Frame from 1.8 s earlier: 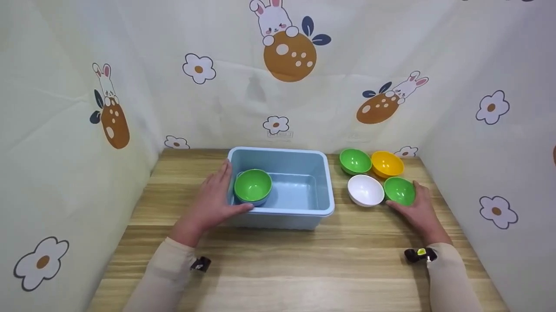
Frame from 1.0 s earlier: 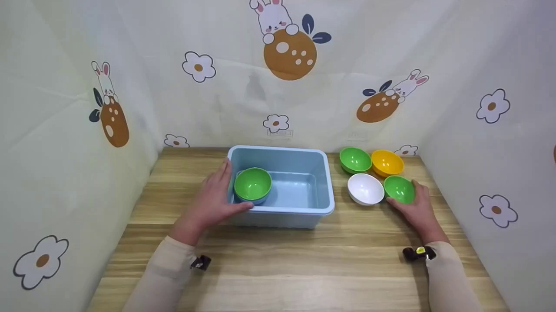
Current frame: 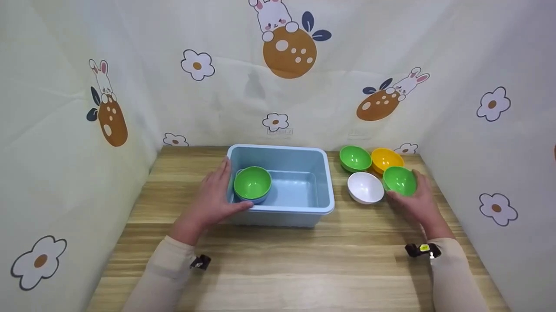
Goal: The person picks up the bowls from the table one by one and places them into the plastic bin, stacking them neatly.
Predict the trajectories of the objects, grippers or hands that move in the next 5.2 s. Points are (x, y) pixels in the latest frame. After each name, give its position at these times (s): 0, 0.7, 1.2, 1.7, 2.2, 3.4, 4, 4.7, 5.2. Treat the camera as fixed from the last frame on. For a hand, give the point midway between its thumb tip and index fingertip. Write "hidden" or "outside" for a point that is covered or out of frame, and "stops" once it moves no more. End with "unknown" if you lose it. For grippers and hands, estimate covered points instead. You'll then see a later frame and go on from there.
green plastic bowl: (399, 181) (390, 174) (378, 168) (364, 162) (351, 159) (328, 158) (317, 159) (303, 159) (293, 157)
right hand: (398, 183) (387, 176) (375, 170) (359, 163) (347, 161) (322, 161) (311, 163) (298, 163) (289, 161)

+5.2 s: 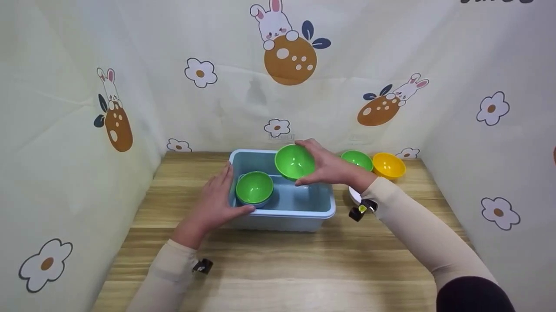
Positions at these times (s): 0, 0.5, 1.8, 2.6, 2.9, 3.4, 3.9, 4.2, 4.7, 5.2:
green plastic bowl: (295, 162) (284, 162) (260, 165) (254, 179) (253, 181) (253, 186) stops
right hand: (291, 165) (280, 165) (257, 169) (250, 181) (249, 183) (248, 187) (250, 190) (250, 191) (260, 175) (305, 158)

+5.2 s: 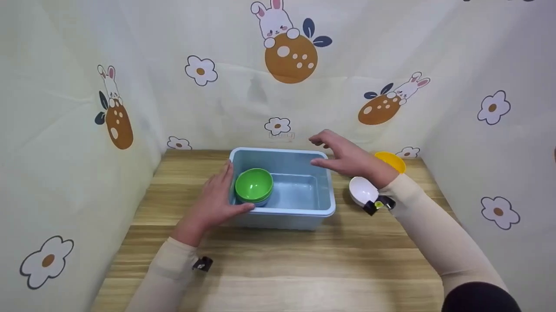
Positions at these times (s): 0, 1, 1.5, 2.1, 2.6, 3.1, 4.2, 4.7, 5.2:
white plastic bowl: (364, 192) (364, 192) (364, 192) (364, 192) (369, 192) (368, 191) (371, 185) (371, 179) (368, 173)
right hand: (306, 156) (368, 183) (367, 190) (366, 194) (365, 193) (363, 194) (366, 187) (366, 179) (363, 173)

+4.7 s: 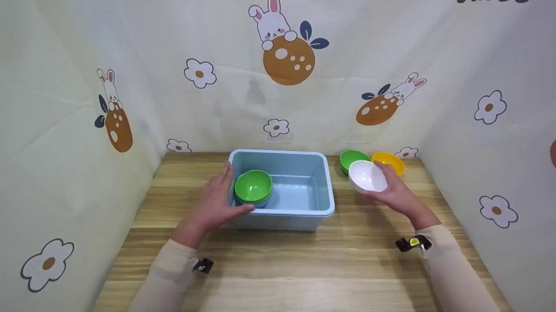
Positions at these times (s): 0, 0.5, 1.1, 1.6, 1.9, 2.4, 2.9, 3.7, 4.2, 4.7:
white plastic bowl: (367, 178) (365, 171) (355, 166) (348, 163) (342, 163) (330, 160) (318, 158) (299, 156) (282, 154) (269, 155)
right hand: (365, 179) (361, 174) (352, 170) (344, 168) (338, 167) (327, 163) (314, 161) (295, 158) (278, 157) (266, 157)

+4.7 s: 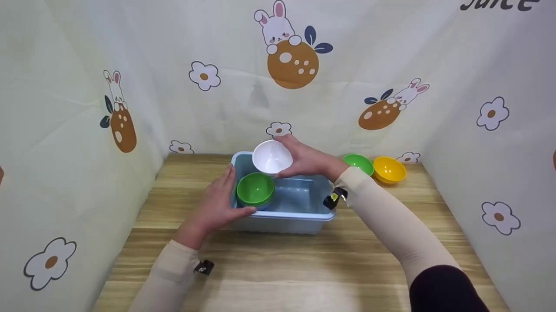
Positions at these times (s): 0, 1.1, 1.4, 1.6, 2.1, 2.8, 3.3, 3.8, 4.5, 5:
white plastic bowl: (272, 158) (256, 170) (255, 173) (254, 177) (253, 183) stops
right hand: (269, 160) (253, 172) (250, 176) (249, 180) (250, 184) (251, 189) (254, 187) (275, 168) (337, 165) (372, 168)

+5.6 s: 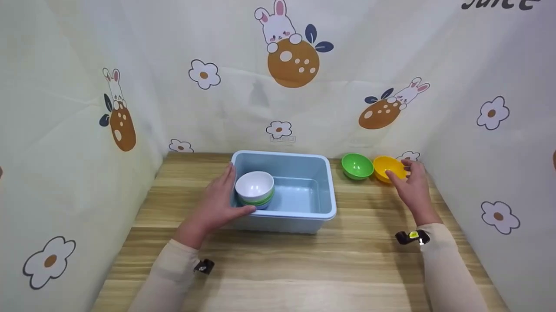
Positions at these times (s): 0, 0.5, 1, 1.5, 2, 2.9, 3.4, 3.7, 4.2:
yellow plastic bowl: (388, 169) (388, 169) (388, 169) (388, 168) (389, 168) (390, 165) (387, 165) (381, 165) (370, 165)
right hand: (392, 168) (395, 166) (390, 169) (389, 169) (387, 170) (391, 168) (387, 168) (383, 168) (370, 167)

